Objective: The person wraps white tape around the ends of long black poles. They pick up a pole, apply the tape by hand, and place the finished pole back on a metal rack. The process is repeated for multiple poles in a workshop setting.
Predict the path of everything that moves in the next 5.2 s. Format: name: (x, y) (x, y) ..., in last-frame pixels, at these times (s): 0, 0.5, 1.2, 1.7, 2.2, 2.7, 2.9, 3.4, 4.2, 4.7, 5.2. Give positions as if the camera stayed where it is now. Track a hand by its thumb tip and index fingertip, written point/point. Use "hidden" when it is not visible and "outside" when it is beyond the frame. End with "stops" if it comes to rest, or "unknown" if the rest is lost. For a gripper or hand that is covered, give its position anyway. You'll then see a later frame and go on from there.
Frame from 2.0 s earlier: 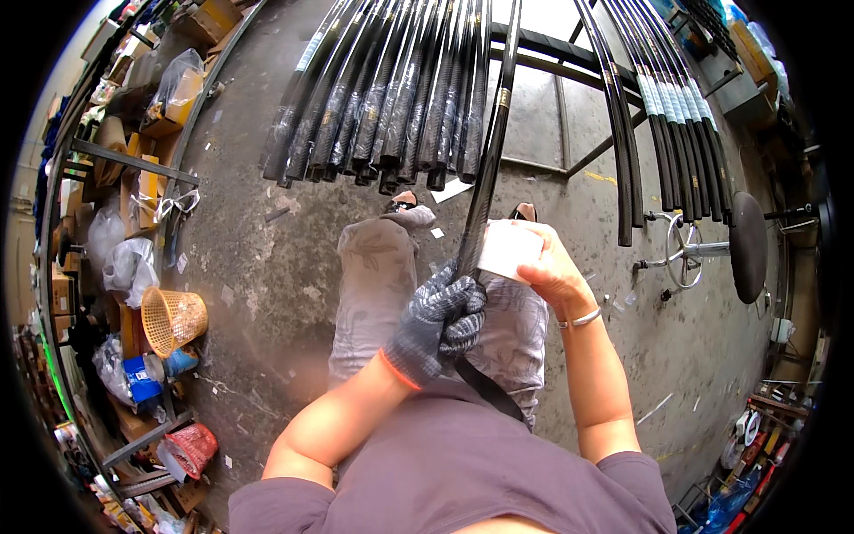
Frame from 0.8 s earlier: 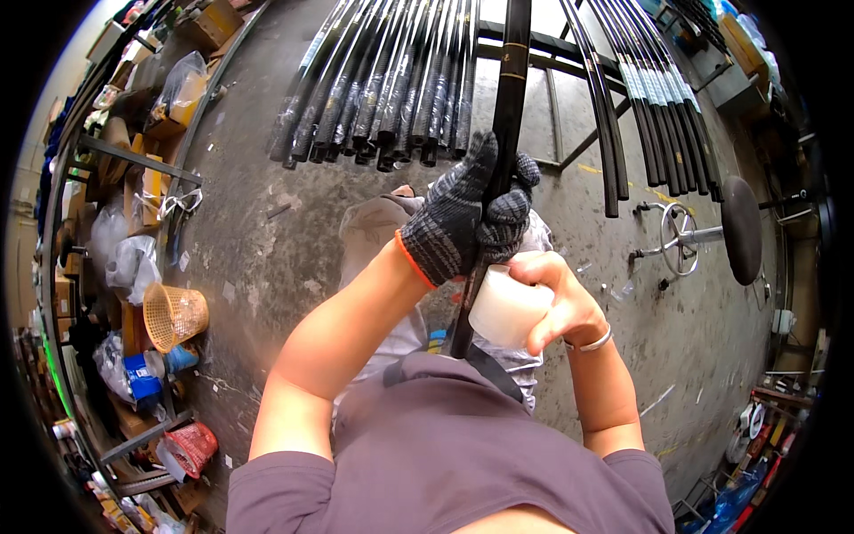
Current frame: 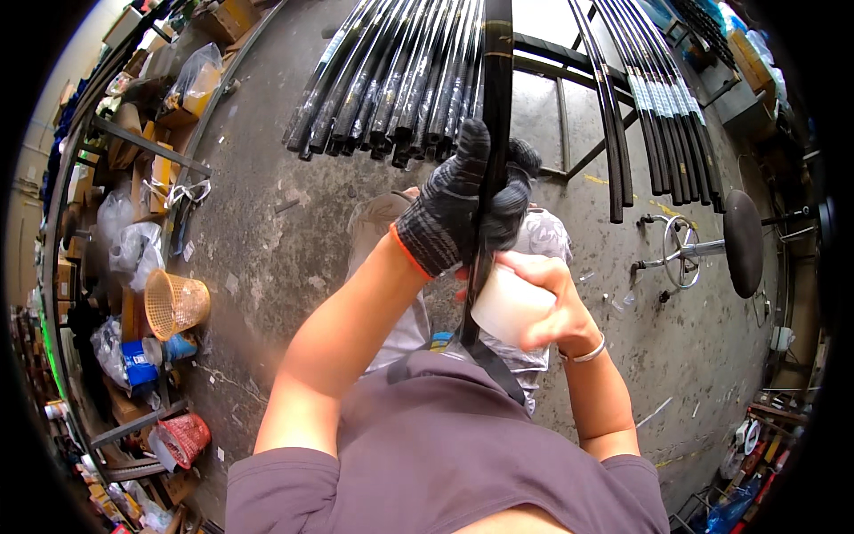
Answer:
roll of white tape: (510, 306) (474, 304) (480, 299) (489, 319) (500, 319) (493, 306) (496, 305) (502, 301) (472, 278) (483, 353) (544, 260)
long black pole: (496, 100) (489, 84) (488, 85) (495, 97) (500, 106) (487, 100) (487, 99) (500, 93) outside outside outside
left hand: (482, 122)/(518, 169) (485, 145)/(504, 180) (482, 144)/(503, 178) (479, 139)/(503, 186) (470, 143)/(522, 183) (466, 164)/(499, 187) (471, 177)/(511, 187) (476, 184)/(488, 177) (476, 178)/(490, 193) (494, 130)/(500, 155) (440, 106)/(428, 64)
right hand: (497, 337)/(487, 295) (473, 337)/(487, 303) (472, 334)/(471, 297) (495, 352)/(497, 314) (507, 347)/(504, 313) (496, 340)/(498, 301) (500, 335)/(499, 299) (502, 333)/(515, 292) (466, 313)/(487, 282) (477, 355)/(489, 317) (534, 279)/(551, 266)

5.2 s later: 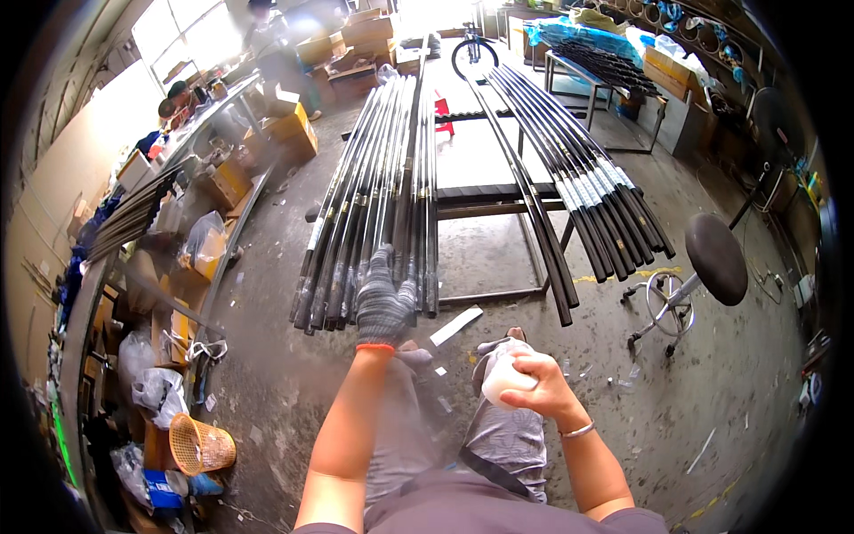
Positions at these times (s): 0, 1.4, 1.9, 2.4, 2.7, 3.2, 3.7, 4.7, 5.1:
roll of white tape: (507, 379) (575, 392) (572, 389) (530, 364) (490, 393) (514, 387) (541, 328) (520, 337) (497, 341)
long black pole: (523, 190) (533, 200) (481, 212) (469, 218) (468, 237) (468, 237) (468, 237) (468, 237) (455, 264)
left hand: (405, 280)/(389, 248) (569, 282)/(536, 275) (506, 315)/(493, 297) (490, 350)/(466, 325) (496, 396)/(500, 352) (486, 362)/(491, 365) (474, 332)/(479, 338) (490, 341)/(492, 344) (462, 349)/(460, 344)
right hand: (500, 396)/(517, 381) (575, 392)/(574, 391) (573, 390)/(568, 388) (524, 379)/(531, 368) (486, 430)/(521, 390) (532, 395)/(528, 381) (548, 313)/(540, 321) (523, 321)/(518, 332) (504, 321)/(495, 333)

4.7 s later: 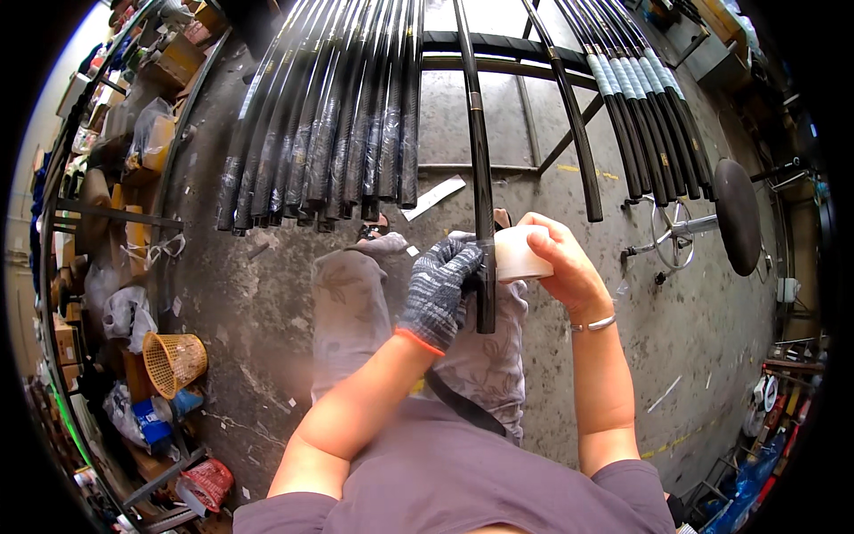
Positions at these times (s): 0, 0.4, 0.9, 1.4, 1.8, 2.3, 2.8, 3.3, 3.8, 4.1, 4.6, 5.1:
roll of white tape: (522, 252) (490, 258) (458, 263) (472, 277) (464, 275) (464, 279) (462, 327) (446, 363) (426, 362) (428, 381) (427, 368) (430, 390)
long black pole: (478, 133) (449, 139) (418, 134) (413, 134) (418, 144) (421, 150) (459, 70) outside outside outside outside (423, 139)
left hand: (477, 247)/(478, 252) (437, 255)/(435, 250) (455, 321)/(405, 249) (429, 307)/(421, 263) (416, 298)/(441, 325) (428, 319)/(459, 323) (455, 256)/(456, 237) (442, 231)/(467, 234) (415, 254)/(437, 255) (408, 268)/(436, 257) (425, 274)/(440, 270) (388, 206)/(453, 250)
right hand: (530, 233)/(518, 242) (504, 232)/(486, 242) (468, 236)/(459, 248) (471, 294)/(464, 273) (480, 286)/(453, 265) (500, 284)/(443, 245) (448, 347)/(447, 325) (437, 396)/(440, 360) (419, 403)/(420, 370) (428, 410)/(431, 376) (419, 403)/(426, 372) (441, 430)/(448, 377)

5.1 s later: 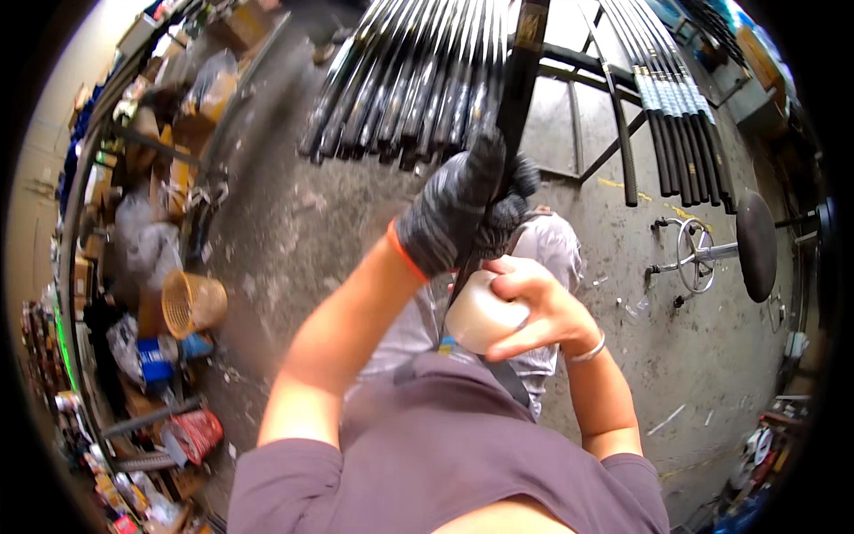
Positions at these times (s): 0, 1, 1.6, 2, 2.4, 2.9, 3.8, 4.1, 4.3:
roll of white tape: (483, 312) (495, 299) (506, 299) (506, 293) (517, 295) (514, 291) (534, 253) (500, 249) (620, 205)
long black pole: (518, 93) (519, 83) (556, 78) (520, 73) (539, 84) (579, 85) outside outside outside
left hand: (491, 128)/(527, 181) (531, 148)/(534, 170) (522, 168)/(540, 190) (523, 144)/(527, 176) (533, 180)/(547, 181) (525, 230)/(526, 202) (563, 95)/(576, 133) (540, 70)/(527, 88) (528, 46)/(505, 57)
right hand: (487, 354)/(501, 304) (507, 335)/(494, 275) (507, 339)/(516, 298) (500, 334)/(527, 297) (506, 331)/(540, 295) (491, 319)/(518, 294) (515, 289)/(562, 259) (519, 212)/(561, 182) (600, 227)/(611, 211)

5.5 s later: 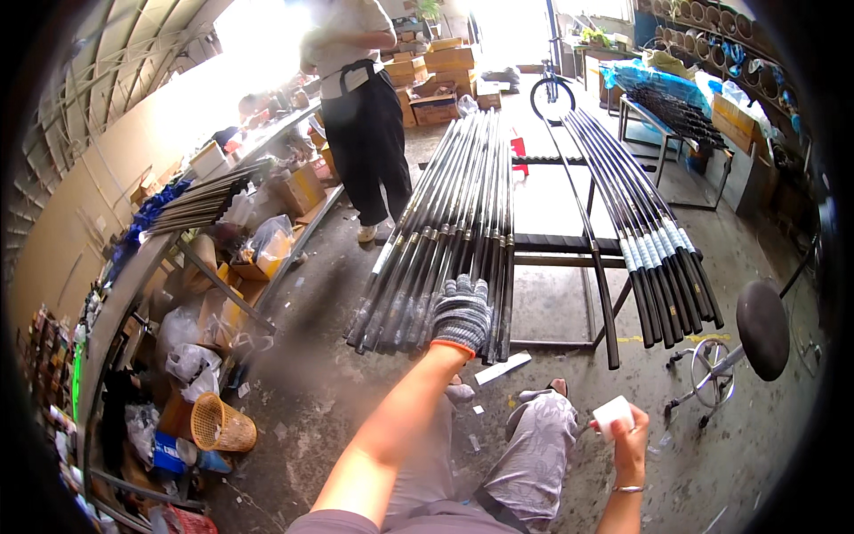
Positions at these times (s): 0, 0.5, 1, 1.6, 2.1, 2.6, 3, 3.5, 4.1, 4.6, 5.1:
roll of white tape: (612, 417) (645, 417) (632, 423) (561, 409) (549, 436) (558, 423) (545, 431) (556, 433) (536, 429) stops
long black pole: (594, 246) (594, 246) (559, 259) (540, 308) stops
left hand: (486, 303)/(479, 283) (605, 355)/(589, 340) (572, 374)/(566, 379) (535, 417)/(531, 390) (536, 416)/(546, 408) (515, 399)/(525, 395) (529, 419)/(533, 411) (513, 410)/(520, 412) (518, 406)/(527, 405) (522, 411)/(527, 400) (517, 406)/(528, 403)
right hand: (618, 420)/(611, 413) (666, 419)/(642, 408) (652, 424)/(626, 416) (561, 435)/(558, 414) (555, 465)/(556, 429) (561, 453)/(564, 432) (542, 460)/(547, 438) (553, 458)/(553, 432) (529, 464)/(544, 434) (542, 456)/(549, 429) (540, 460)/(548, 434)

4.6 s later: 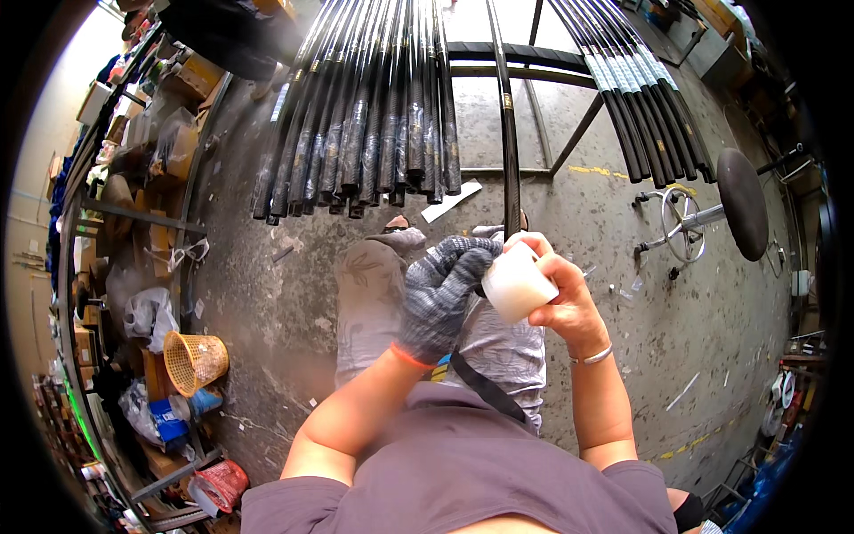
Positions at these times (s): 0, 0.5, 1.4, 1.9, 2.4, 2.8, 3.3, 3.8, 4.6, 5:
roll of white tape: (516, 283) (516, 286) (555, 246) (549, 230) (525, 239) (520, 246) (501, 251) (501, 281) (489, 350) (492, 357)
long black pole: (507, 115) (507, 115) (507, 115) (507, 115) (488, 119) (471, 120) (456, 119) (468, 146) (474, 132) (465, 133)
left hand: (492, 267)/(495, 249) (484, 259)/(497, 253) (482, 227)/(482, 229) (486, 232)/(487, 236) (506, 273)/(492, 233) (485, 276)/(483, 247) (447, 262)/(467, 297) (448, 271)/(453, 254) (466, 164)/(511, 204) (473, 169)/(512, 193)
right hand: (529, 329)/(530, 288) (526, 334)/(531, 295) (577, 247)/(556, 232) (564, 222)/(542, 215) (533, 236)/(520, 228) (518, 251)/(512, 237) (520, 258)/(470, 231) (507, 294)/(477, 255) (492, 382)/(470, 337) (479, 384)/(481, 347)

